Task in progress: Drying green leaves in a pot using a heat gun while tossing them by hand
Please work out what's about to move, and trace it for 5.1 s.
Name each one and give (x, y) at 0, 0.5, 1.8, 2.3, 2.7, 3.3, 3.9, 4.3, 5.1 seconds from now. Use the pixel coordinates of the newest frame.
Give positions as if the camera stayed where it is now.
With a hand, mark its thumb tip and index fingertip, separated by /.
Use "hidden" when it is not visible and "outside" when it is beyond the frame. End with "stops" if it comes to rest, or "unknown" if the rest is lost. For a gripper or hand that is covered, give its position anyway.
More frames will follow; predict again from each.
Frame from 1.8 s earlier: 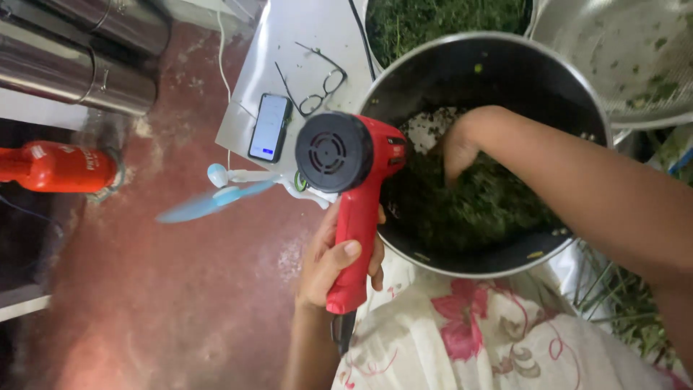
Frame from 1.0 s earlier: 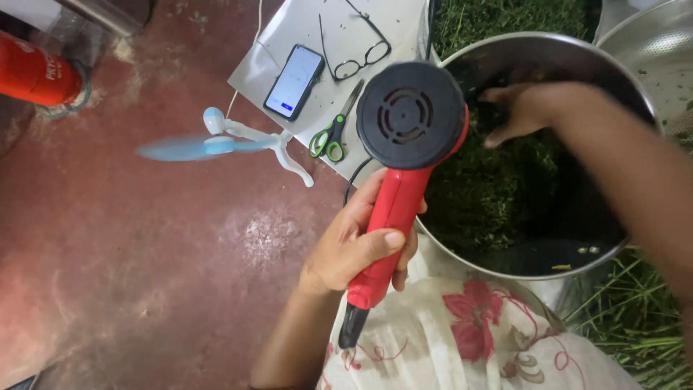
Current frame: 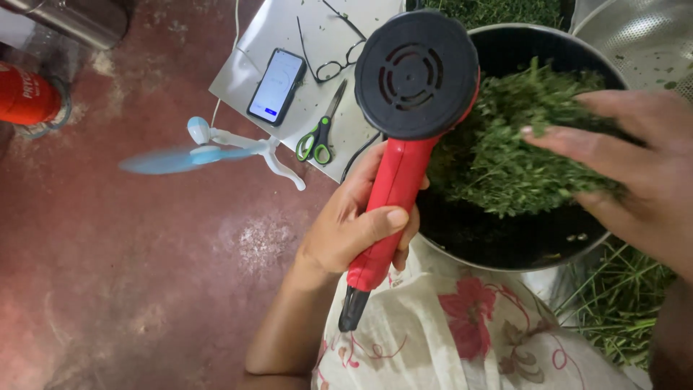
red heat gun: (410, 141) (412, 145) (423, 130) (420, 134) (399, 200) (366, 224) (376, 223) (389, 216) (523, 209)
bunch of green leaves: (518, 143) (489, 156) (487, 162) (481, 163) (485, 171) (496, 166) (467, 168) (492, 156) (483, 141)
left hand: (403, 217)/(416, 156) (409, 216)/(423, 165) (419, 177)/(426, 152) (422, 187)/(429, 157) (396, 266)/(415, 221) (361, 289)/(386, 222) (370, 284)/(397, 245) (375, 282)/(406, 250) (495, 272)/(513, 215)
right hand: (579, 194)/(539, 133) (539, 168)/(529, 94) (517, 183)/(491, 165) (510, 181)/(491, 161) (484, 114)/(455, 109) (522, 153)/(495, 100) (490, 172)/(471, 121) (505, 112)/(478, 89) outside/(677, 41)

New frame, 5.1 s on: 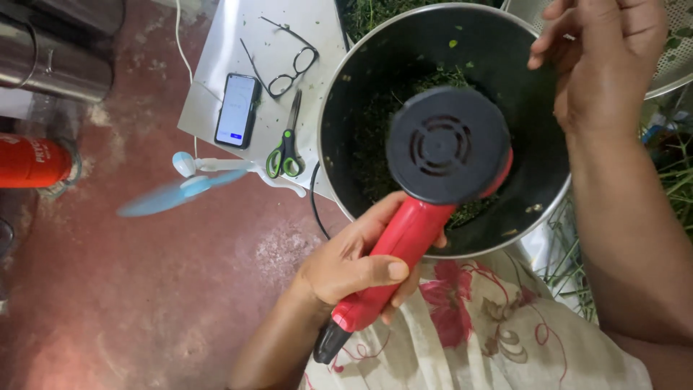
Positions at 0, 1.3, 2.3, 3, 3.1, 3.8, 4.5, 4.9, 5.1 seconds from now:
red heat gun: (433, 200) (429, 114) (333, 180) (285, 213) (284, 213) (275, 215) (288, 198) (273, 198) (268, 193)
bunch of green leaves: (381, 141) (381, 141) (440, 170) (452, 136) (455, 127) (457, 93) (429, 170) (420, 168) (425, 148)
left hand: (404, 271)/(435, 204) (413, 167)/(433, 135) (307, 249)/(343, 205) (266, 294)/(307, 219) (265, 297)/(307, 218) (253, 299)/(301, 221) (268, 279)/(315, 190) (253, 276)/(304, 191) (251, 274)/(301, 184)
right hand: outside outside/(574, 0) (448, 122)/(416, 98) (491, 109)/(451, 46) (504, 100)/(458, 32) (508, 38)/outside (441, 124)/(420, 86) (439, 149)/(405, 96) (434, 126)/(402, 74)

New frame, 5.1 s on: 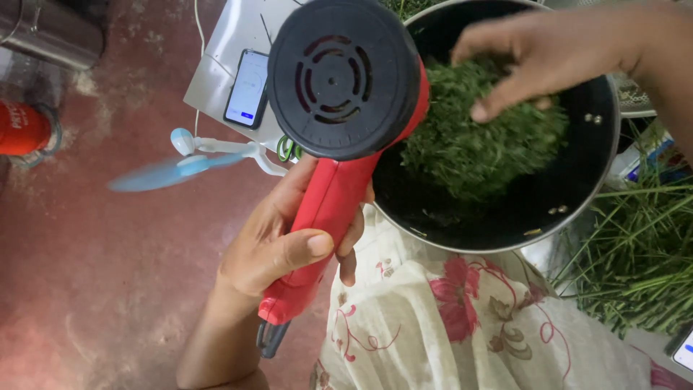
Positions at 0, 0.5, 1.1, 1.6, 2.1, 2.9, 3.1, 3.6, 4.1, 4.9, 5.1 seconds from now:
red heat gun: (341, 158) (351, 172) (329, 184) (327, 189) (320, 198) (333, 197) (355, 189) (375, 174) (396, 174) (463, 108) (444, 99)
bunch of green leaves: (482, 132) (451, 164) (469, 157) (468, 150) (468, 150) (466, 156) (466, 156) (466, 156) (466, 156) (471, 168) (456, 170)
left hand: (330, 241)/(365, 155) (337, 248)/(375, 171) (315, 256)/(354, 185) (312, 257)/(352, 195) (307, 262)/(347, 202) (315, 267)/(358, 197) (333, 265)/(375, 199) (356, 250)/(384, 215) (378, 244)/(399, 213) (448, 177)/(457, 138) (435, 177)/(441, 146)
right hand: (481, 114)/(449, 58) (480, 176)/(502, 163) (477, 149)/(482, 125) (489, 124)/(474, 96) (466, 135)/(456, 89) (498, 121)/(477, 83) (488, 106)/(473, 86) (492, 94)/(467, 84) (489, 97)/(468, 93) (466, 123)/(487, 116) (458, 173)/(439, 134)

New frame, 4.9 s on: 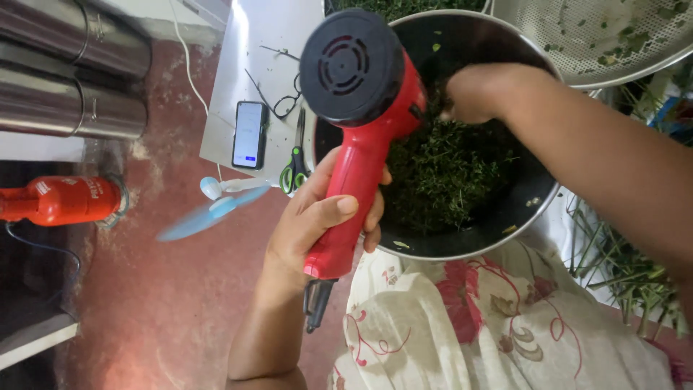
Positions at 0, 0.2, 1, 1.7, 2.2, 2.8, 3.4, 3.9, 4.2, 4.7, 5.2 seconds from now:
red heat gun: (365, 135) (343, 134) (298, 166) (351, 157) (346, 132) (331, 167) (332, 177) (371, 165) (376, 158) (395, 151) (362, 179)
bunch of green leaves: (446, 168) (436, 172) (432, 159) (446, 154) stops
left hand: (354, 202)/(379, 159) (337, 205)/(363, 170) (286, 242)/(322, 185) (338, 227)/(371, 185) (339, 198)/(364, 163) (319, 226)/(343, 193) (316, 234)/(342, 214) (341, 221)/(393, 206) (351, 218)/(396, 197) (374, 215)/(411, 188) (342, 238)/(376, 217)
right hand: (443, 121)/(466, 109) (448, 171)/(425, 135) (451, 109)/(423, 73) (473, 75)/(434, 63) (466, 82)/(436, 73) (469, 81)/(434, 73) (466, 77)/(433, 68) (461, 60)/(437, 38) (459, 62)/(435, 42) (459, 61)/(434, 44) (459, 68)/(434, 50)

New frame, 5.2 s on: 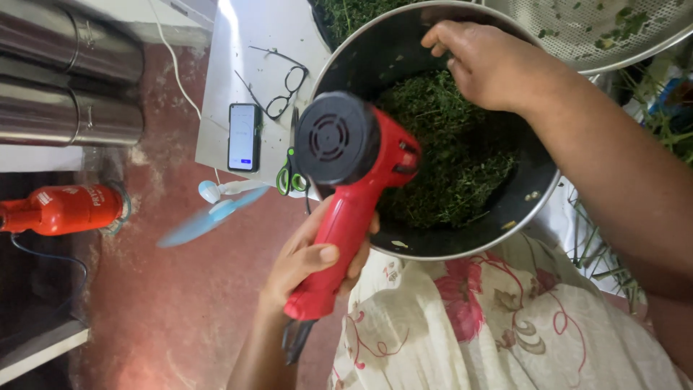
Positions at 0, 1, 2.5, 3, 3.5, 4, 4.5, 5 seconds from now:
red heat gun: (356, 187) (260, 217) (258, 220) (293, 191) (320, 183) (304, 166) (352, 194) (359, 197)
bunch of green leaves: (446, 154) (411, 177) (398, 156) (405, 165) stops
left hand: (337, 250)/(373, 224) (241, 300)/(294, 242) (241, 304)/(297, 241) (284, 262)/(327, 219) (317, 243)/(343, 204) (303, 235)/(335, 184) (331, 265)/(372, 220) (339, 271)/(382, 226)
right hand: (454, 63)/(427, 45) (450, 144)/(415, 121) (441, 82)/(418, 46) (455, 100)/(431, 84) (455, 110)/(434, 89) (465, 100)/(432, 90) (477, 94)/(433, 90) (478, 93)/(431, 90)

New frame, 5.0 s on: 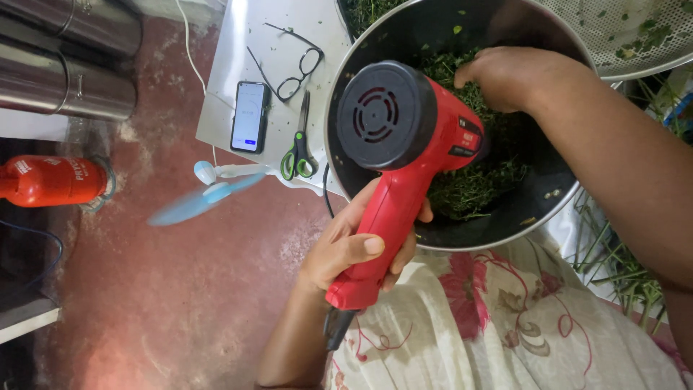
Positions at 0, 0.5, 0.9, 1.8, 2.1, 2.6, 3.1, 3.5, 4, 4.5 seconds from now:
red heat gun: (403, 170) (328, 178) (310, 194) (310, 193) (306, 187) (323, 194) (302, 185) (306, 203) stops
bunch of green leaves: (479, 168) (445, 144) (410, 146) (416, 171) (370, 187) (398, 168) (402, 163) (427, 163) (298, 150) (265, 164)
left hand: (382, 243)/(419, 204) (325, 247)/(358, 200) (299, 263)/(342, 225) (312, 260)/(330, 195) (309, 258)/(328, 191) (316, 264)/(348, 209) (302, 255)/(334, 202) (299, 267)/(334, 214) (299, 273)/(330, 210) (304, 272)/(330, 206)
right hand: (504, 88)/(455, 83) (461, 162)/(435, 148) (510, 147)/(478, 152) (547, 137)/(488, 120) (533, 181)/(455, 162) (465, 143)/(439, 94) (441, 116)/(428, 103) (450, 131)/(443, 119) (452, 110)/(432, 61) (426, 123)/(422, 52)

